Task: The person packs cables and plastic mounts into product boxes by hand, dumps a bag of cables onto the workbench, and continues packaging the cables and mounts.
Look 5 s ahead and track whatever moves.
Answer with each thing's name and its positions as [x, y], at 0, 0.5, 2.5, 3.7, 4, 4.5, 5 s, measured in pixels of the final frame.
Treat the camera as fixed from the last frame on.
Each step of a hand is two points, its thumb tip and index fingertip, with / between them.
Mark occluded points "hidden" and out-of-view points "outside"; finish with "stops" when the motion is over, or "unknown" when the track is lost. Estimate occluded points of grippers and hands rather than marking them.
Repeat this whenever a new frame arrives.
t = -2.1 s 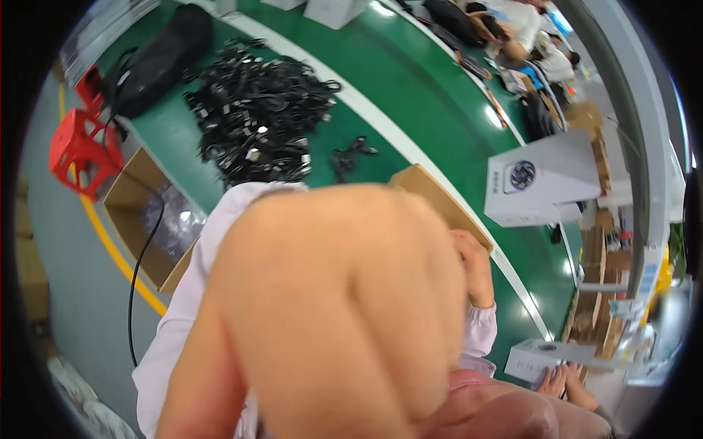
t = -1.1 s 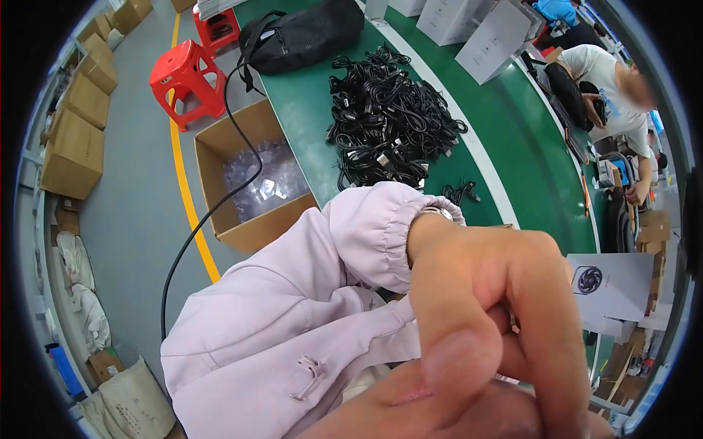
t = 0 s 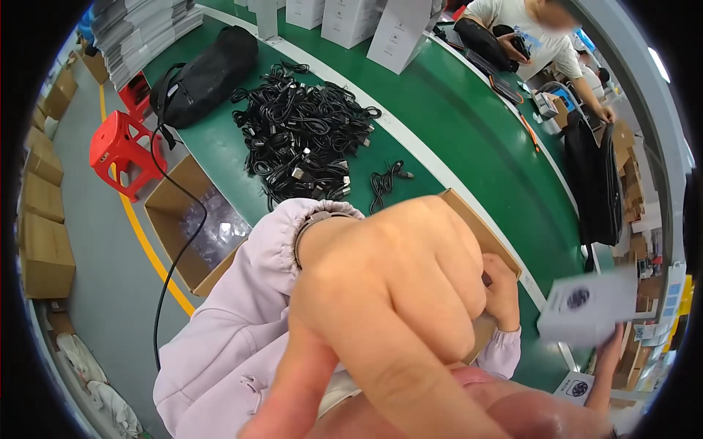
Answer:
coiled black USB cable: hidden hidden hidden [406, 166] [453, 185] [488, 237] [611, 383]
left hand: [240, 413]/[438, 416] [320, 434]/[451, 404] [477, 80]/[529, 94] [417, 165]/[424, 147] [461, 180]/[459, 154] [482, 249]/[491, 211] [471, 122]/[474, 100]

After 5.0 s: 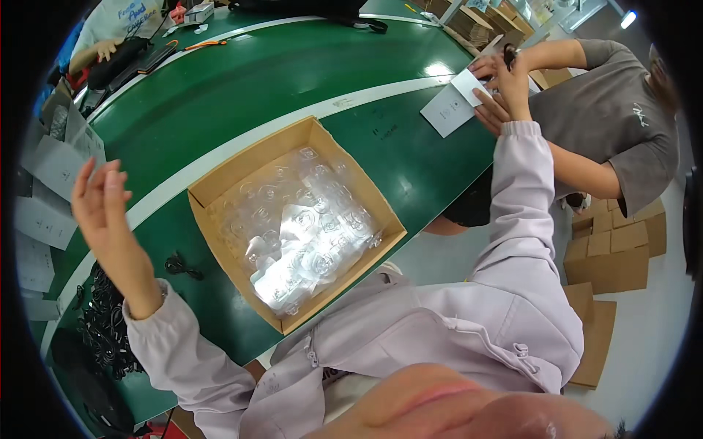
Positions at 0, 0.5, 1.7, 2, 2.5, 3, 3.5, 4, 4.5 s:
coiled black USB cable: [510, 56] [483, 69] hidden hidden hidden hidden hidden hidden hidden
coiled black USB cable: [181, 266] [181, 266] [197, 271] [153, 219] [203, 195] [199, 183] [228, 152] [108, 77] [98, 84]
clear plastic adhesive mount: hidden hidden hidden [246, 218] [231, 194] [226, 177] [235, 162] [122, 84] [107, 90]
left hand: [110, 180]/[99, 161] [40, 254]/[36, 228] [188, 273]/[184, 261] [167, 228]/[154, 222] [196, 181]/[203, 185] [189, 177]/[197, 168] [229, 185]/[208, 148] [190, 205]/[174, 192] [195, 200]/[194, 192]
right hand: [493, 54]/[496, 51] [492, 76]/[487, 66] [286, 242]/[271, 236] [255, 212]/[250, 207] [236, 182]/[227, 161] [236, 178]/[223, 144] [233, 168]/[225, 159] [135, 84]/[132, 68] [106, 85]/[101, 72]

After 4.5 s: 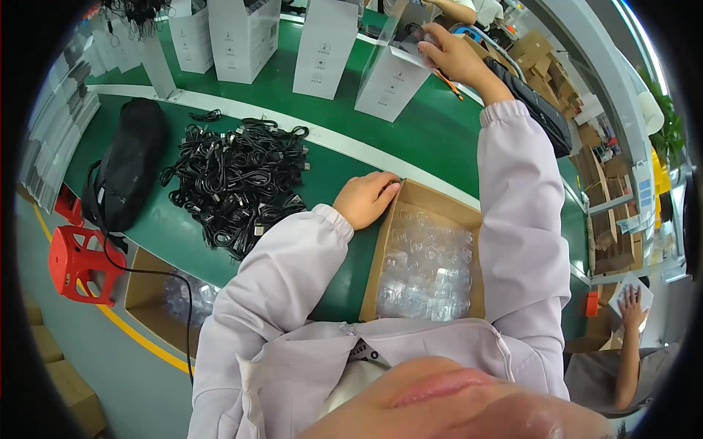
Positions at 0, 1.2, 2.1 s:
left hand: [395, 187]/[395, 180] [350, 160]/[344, 133] [378, 164]/[367, 181]
right hand: [419, 45]/[419, 30] [432, 106]/[444, 72] [409, 230]/[403, 216]

